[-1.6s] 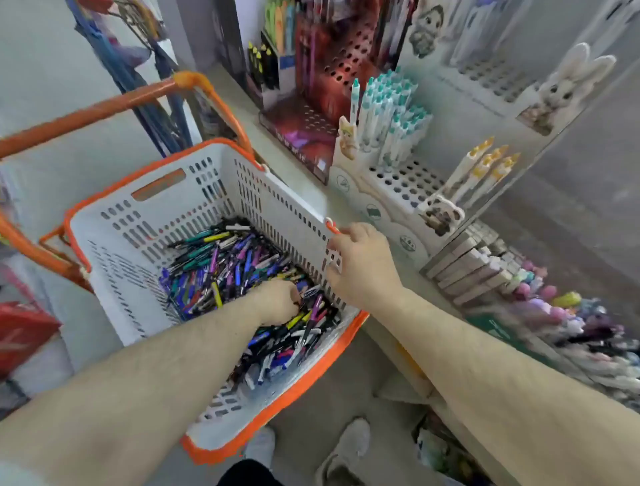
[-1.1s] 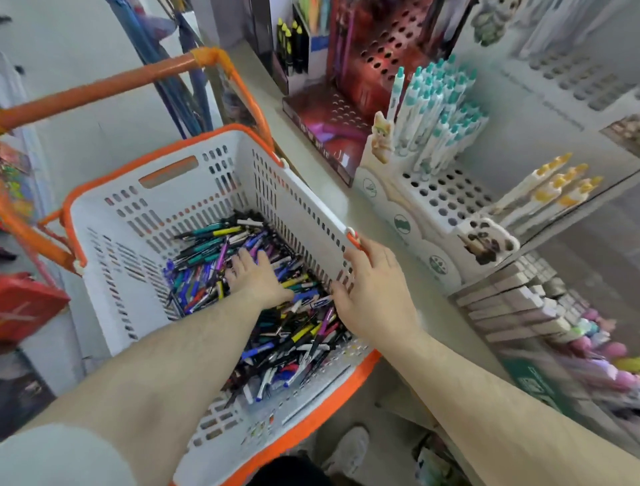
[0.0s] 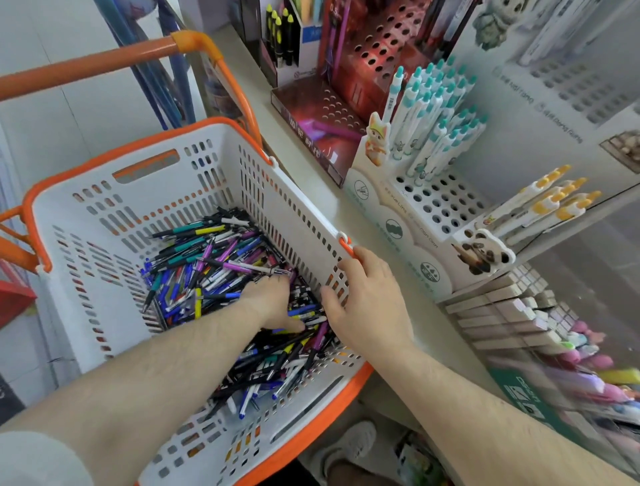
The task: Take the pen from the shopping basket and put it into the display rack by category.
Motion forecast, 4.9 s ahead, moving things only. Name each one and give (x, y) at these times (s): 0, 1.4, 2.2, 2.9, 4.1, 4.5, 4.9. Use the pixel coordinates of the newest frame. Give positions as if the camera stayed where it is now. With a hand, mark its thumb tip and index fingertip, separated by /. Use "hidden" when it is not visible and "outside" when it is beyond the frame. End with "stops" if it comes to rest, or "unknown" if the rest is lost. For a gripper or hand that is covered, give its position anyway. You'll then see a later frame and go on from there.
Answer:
bunch of assorted pens: (285, 286) (262, 265) (249, 267) (271, 260) (290, 283) (338, 249) (540, 246)
purple pen with black grip: hidden hidden hidden (288, 243) (312, 264) (471, 221) outside
blue pen with black grip: hidden hidden hidden hidden hidden (352, 240) (562, 226)
left hand: (304, 326)/(285, 283) (277, 285)/(250, 241) (243, 232)/(253, 216) (287, 253)/(299, 243) (307, 244)/(328, 262) (376, 230)/(377, 229) (617, 229)/(572, 222)
right hand: (328, 291)/(343, 274) (325, 276)/(336, 263) (318, 260)/(289, 284) (254, 326)/(262, 307) (303, 212)/(299, 227) (526, 186)/(508, 193) outside

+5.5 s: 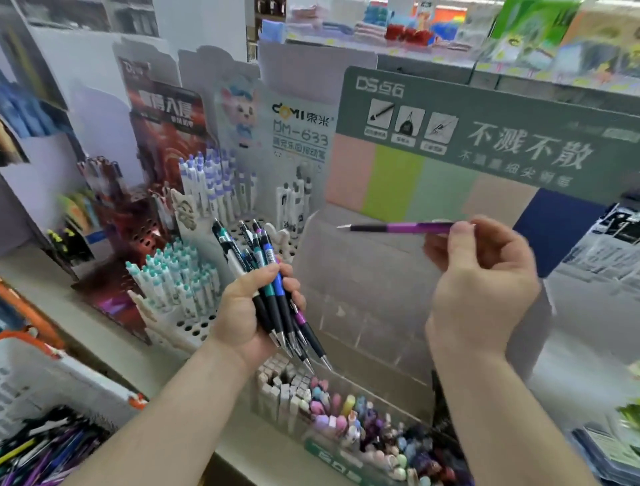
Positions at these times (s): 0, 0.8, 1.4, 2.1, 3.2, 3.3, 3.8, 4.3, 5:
bunch of assorted pens: (270, 293) (237, 284) (243, 287) (261, 305) (290, 282) (290, 284) (294, 293) (291, 306) (312, 285)
purple pen with black grip: (400, 227) (336, 223) (335, 230) (341, 229) stops
blue pen with black grip: (276, 281) (239, 281) (247, 285) (305, 278) (392, 225) (380, 235) (365, 241) stops
teal pen with black grip: hidden hidden hidden (246, 292) (281, 261) (281, 262) (277, 285) (299, 272) (364, 262)
purple pen with black grip: hidden hidden hidden hidden hidden hidden (312, 280) (307, 281) (322, 259)
left hand: (288, 269)/(291, 270) (258, 267)/(260, 269) (268, 273)/(271, 273) (284, 295)/(290, 297) (310, 272)/(319, 276) (311, 274)/(320, 278) (319, 298)/(330, 296) (324, 297)/(326, 299) (339, 276)/(342, 277)
right hand: (460, 222)/(468, 219) (351, 208)/(343, 201) (352, 224)/(345, 213) (334, 241)/(326, 246) (419, 210)/(427, 205) (401, 219)/(407, 212) (349, 234)/(360, 241) (362, 241)/(360, 243) (448, 260)/(447, 261)

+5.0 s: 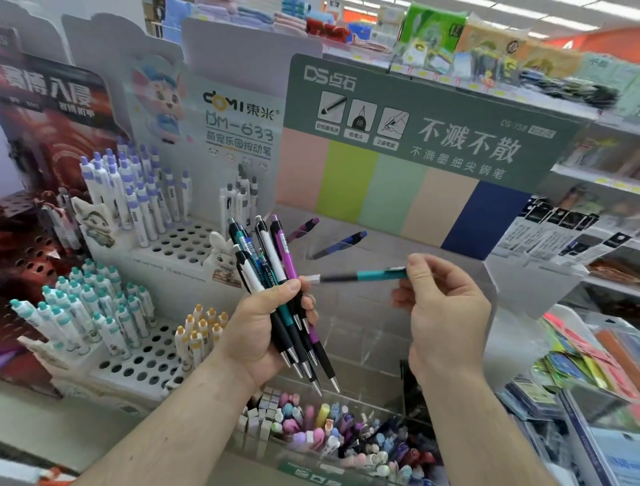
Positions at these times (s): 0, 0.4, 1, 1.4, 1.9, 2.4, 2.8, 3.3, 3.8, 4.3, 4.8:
bunch of assorted pens: (279, 299) (282, 298) (285, 309) (284, 322) (249, 309) (240, 304) (239, 303) (263, 314) (281, 311) (318, 307) (300, 309)
teal pen with black grip: (362, 276) (444, 233) (382, 258) stops
purple pen with black grip: (288, 269) (293, 269) (300, 280) (313, 290) (326, 261) (343, 192) (291, 225) (296, 224) stops
white pen with black grip: (272, 256) (281, 256) (284, 272) (283, 284) (229, 273) (215, 263) (220, 258) (260, 277) (356, 275) (511, 250) (433, 273)
yellow pen with black grip: hidden hidden hidden hidden hidden hidden hidden hidden (289, 304) (326, 301) (309, 302)
left hand: (308, 285)/(312, 286) (305, 288)/(315, 285) (314, 311)/(322, 305) (317, 312)/(325, 310) (277, 292)/(278, 291) (259, 278)/(253, 270) (269, 288)/(259, 278) (300, 316)/(297, 305) (311, 289)/(300, 280) (344, 292)/(337, 280) (330, 294)/(321, 281)
right hand: (414, 255)/(414, 257) (480, 226)/(488, 217) (401, 242)/(404, 227) (297, 254)/(312, 276) (358, 246)/(367, 237) (379, 190)/(376, 181) (302, 209)/(299, 204) (250, 240)/(269, 244) (386, 248)/(393, 241) (536, 233)/(551, 236) (434, 238)/(437, 224)

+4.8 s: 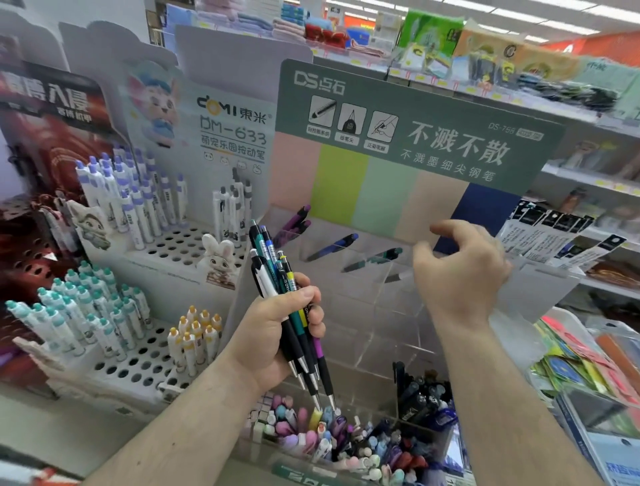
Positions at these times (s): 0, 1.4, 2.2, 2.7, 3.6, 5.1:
bunch of assorted pens: (288, 311) (274, 332) (281, 334) (289, 322) (288, 325) (357, 307)
teal pen with black grip: hidden (283, 336) (343, 290) (347, 279) (377, 255) hidden
yellow pen with black grip: (297, 304) hidden (290, 328) (295, 302) (296, 316) (538, 257)
purple pen with black grip: hidden hidden (296, 381) (316, 357) (305, 366) (383, 349)
blue pen with black grip: hidden (276, 281) (285, 294) (287, 289) (291, 279) (351, 266)
teal pen with black grip: hidden hidden (276, 285) (278, 280) (281, 272) (339, 265)
left hand: (318, 295)/(310, 283) (313, 323)/(312, 325) (313, 325)/(312, 312) (297, 268)/(315, 277) (320, 310)/(321, 298) (388, 288)/(377, 278)
right hand: (423, 239)/(426, 226) (286, 297)/(296, 307) (379, 259)/(368, 261) (390, 265)/(384, 260) (381, 247)/(386, 239) (614, 268)/(613, 260)

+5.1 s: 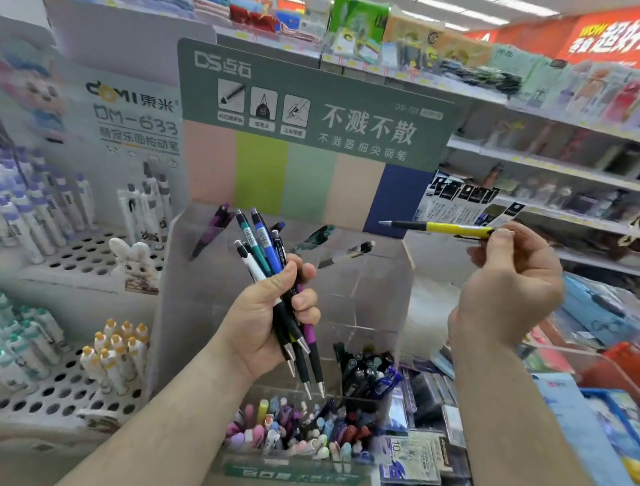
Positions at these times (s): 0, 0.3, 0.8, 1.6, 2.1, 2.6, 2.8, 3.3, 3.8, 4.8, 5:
bunch of assorted pens: (280, 296) (283, 302) (271, 312) (249, 320) (233, 312) (259, 301) (259, 303) (244, 302) (215, 283) (190, 304) (167, 312)
yellow pen with black grip: (442, 228) (411, 241) (386, 263) stops
white pen with black grip: hidden hidden hidden (266, 301) (305, 261) (399, 214) (388, 217) (338, 249) stops
purple pen with black grip: (308, 334) (309, 343) hidden hidden hidden (278, 339) (278, 341) (262, 342) (249, 308) (228, 307) (249, 267)
blue pen with black grip: (270, 256) (280, 261) (275, 273) (265, 287) (240, 286) (262, 276) (263, 276) (251, 276) (216, 268) (205, 280) (179, 288)
teal pen with black grip: (257, 256) (265, 259) (261, 264) (256, 272) (225, 266) (247, 257) (249, 259) (238, 257) (191, 249) (196, 257) (166, 263)
left hand: (304, 273)/(301, 265) (321, 283)/(311, 271) (307, 306)/(304, 288) (290, 310)/(298, 310) (254, 275)/(264, 285) (279, 267)/(281, 268) (282, 276)/(282, 272) (271, 278)/(275, 272) (234, 252)/(234, 251) (231, 291)/(230, 301) (209, 297)/(209, 296)
right hand: (505, 232)/(503, 224) (453, 233)/(451, 229) (397, 255)/(398, 247) (276, 260)/(271, 280) (341, 243)/(335, 248) (456, 218)/(456, 208) (434, 204)/(438, 195) (358, 233)/(371, 209) (259, 317)/(247, 350) (229, 255)/(228, 242) (273, 228)/(283, 220)

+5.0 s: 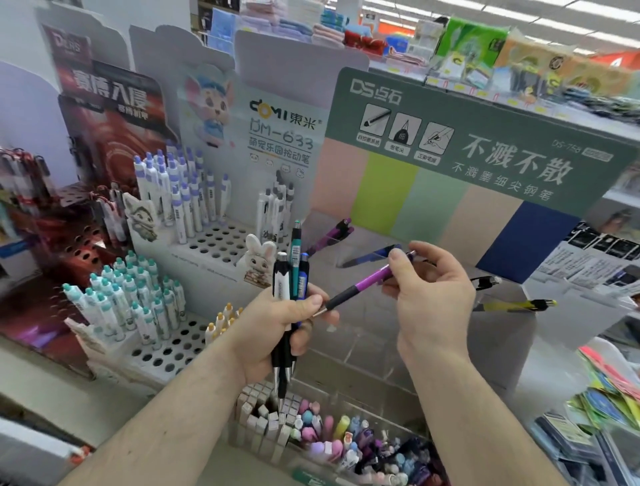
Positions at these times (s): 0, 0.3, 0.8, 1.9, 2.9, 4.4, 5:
bunch of assorted pens: (289, 311) (269, 290) (266, 299) (285, 316) (313, 312) (339, 331) (340, 340)
purple pen with black grip: (366, 284) (348, 258) (324, 231) (341, 235) stops
blue pen with black grip: (302, 291) (272, 273) (272, 270) (358, 279) (374, 247) stops
teal pen with black grip: (295, 266) (254, 246) (260, 255) (280, 269) (323, 267) (416, 264) (415, 264)
left hand: (328, 305)/(325, 304) (288, 246)/(300, 262) (305, 273)/(293, 283) (308, 273)/(324, 280) (345, 286)/(356, 281) (371, 299)/(379, 297) (383, 327)/(373, 339)
right hand: (394, 250)/(407, 244) (399, 250)/(402, 243) (341, 209)/(343, 202) (406, 265)/(391, 265) (391, 240)/(384, 219) (439, 246)/(432, 237) (351, 291)/(355, 307)

